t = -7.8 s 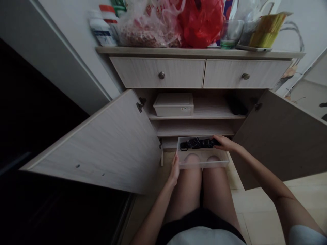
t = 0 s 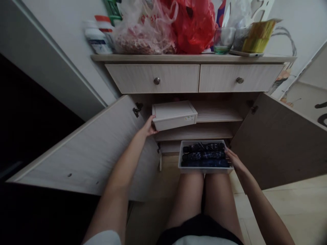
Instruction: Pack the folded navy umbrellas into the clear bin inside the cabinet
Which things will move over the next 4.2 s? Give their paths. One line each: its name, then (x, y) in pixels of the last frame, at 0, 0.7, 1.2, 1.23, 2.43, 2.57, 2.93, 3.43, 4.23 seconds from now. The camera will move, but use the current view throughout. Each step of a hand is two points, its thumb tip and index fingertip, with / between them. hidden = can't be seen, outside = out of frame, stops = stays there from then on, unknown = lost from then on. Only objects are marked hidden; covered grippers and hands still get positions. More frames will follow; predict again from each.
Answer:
clear plastic bin: (205, 156) (218, 149) (228, 144) (229, 144) hidden hidden hidden hidden hidden
white plastic drawer case: (174, 116) (172, 138) (171, 141) (172, 140) (194, 138) (193, 138) (197, 128) (196, 116) (194, 112)
dark patterned folded umbrella: (204, 147) (216, 140) (225, 134) (226, 134) hidden hidden hidden hidden hidden
navy plaid folded umbrella: (204, 156) (216, 148) (226, 142) (226, 142) hidden hidden hidden hidden hidden
navy folded umbrella: (205, 163) (218, 156) (227, 150) (228, 150) hidden hidden hidden hidden hidden
left hand: (156, 116)/(159, 121) (146, 141)/(153, 142) (145, 144)/(152, 144) (145, 144)/(152, 144) (170, 141)/(175, 143) (169, 140)/(174, 142) (182, 138)/(178, 131) (182, 123)/(180, 121) (187, 128)/(185, 118)

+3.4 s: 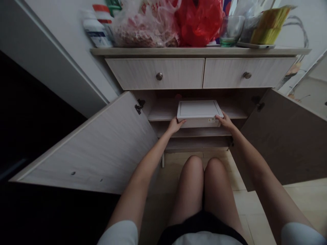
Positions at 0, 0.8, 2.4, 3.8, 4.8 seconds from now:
white plastic drawer case: (199, 113) (198, 109) (197, 107) (198, 102) (198, 102)
left cabinet door: (102, 150) (102, 150) (102, 150) (103, 150) (156, 132)
right cabinet door: (282, 142) (282, 142) (282, 142) (282, 142) (255, 132)
left hand: (185, 120)/(182, 118) (190, 125)/(188, 115) (191, 108)/(188, 99) (82, 171)/(98, 158) (163, 156)/(159, 153)
right hand: (214, 116)/(214, 111) (209, 121)/(208, 112) (202, 105)/(204, 98) unknown

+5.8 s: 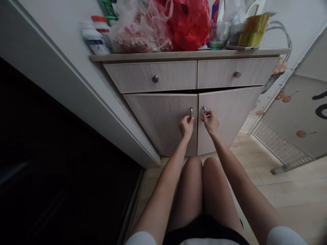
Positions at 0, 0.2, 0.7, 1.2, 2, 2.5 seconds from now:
left hand: (193, 118)/(192, 118) (193, 115)/(193, 115) (193, 112)/(193, 112) (193, 113)/(191, 112) (183, 121)/(183, 112) (185, 122)/(183, 113)

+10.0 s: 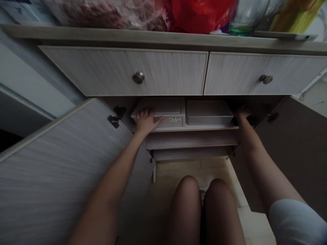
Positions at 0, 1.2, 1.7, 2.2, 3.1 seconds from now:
left cabinet door: (69, 177) (69, 177) (72, 180) (124, 165) (162, 135)
right cabinet door: (291, 153) (291, 153) (291, 156) (264, 145) (231, 128)
left hand: (162, 117)/(155, 109) (139, 132)/(135, 119) outside outside/(82, 231) (197, 136)/(195, 135)

